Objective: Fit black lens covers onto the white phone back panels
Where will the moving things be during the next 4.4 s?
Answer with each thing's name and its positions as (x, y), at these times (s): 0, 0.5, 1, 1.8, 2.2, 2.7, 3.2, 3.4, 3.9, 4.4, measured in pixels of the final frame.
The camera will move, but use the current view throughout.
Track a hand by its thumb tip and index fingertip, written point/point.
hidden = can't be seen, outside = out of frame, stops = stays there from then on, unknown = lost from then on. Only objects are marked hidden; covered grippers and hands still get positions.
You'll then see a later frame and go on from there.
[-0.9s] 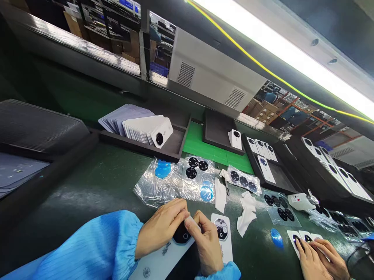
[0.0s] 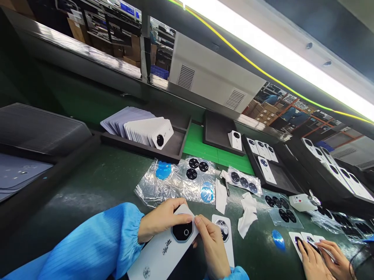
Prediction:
white phone back panel with black lens cover: (164, 249) (167, 249) (167, 244) (159, 251) (161, 240) (164, 224) (188, 194) (186, 198) (185, 198) (189, 192)
left hand: (196, 218)/(184, 217) (197, 210)/(186, 217) (197, 209)/(190, 214) (197, 216)/(197, 218) (187, 217)/(183, 223) (186, 202)/(188, 202) (192, 208)/(197, 205) (191, 207)/(196, 205) (191, 212)/(195, 205) (194, 202)/(194, 194)
right hand: (195, 215)/(194, 236) (199, 211)/(194, 224) (201, 220)/(191, 222) (192, 234)/(191, 239) (187, 229)/(194, 238) (194, 215)/(192, 224) (209, 212)/(202, 208) (209, 213)/(201, 210) (210, 214)/(200, 209) (206, 215)/(199, 214)

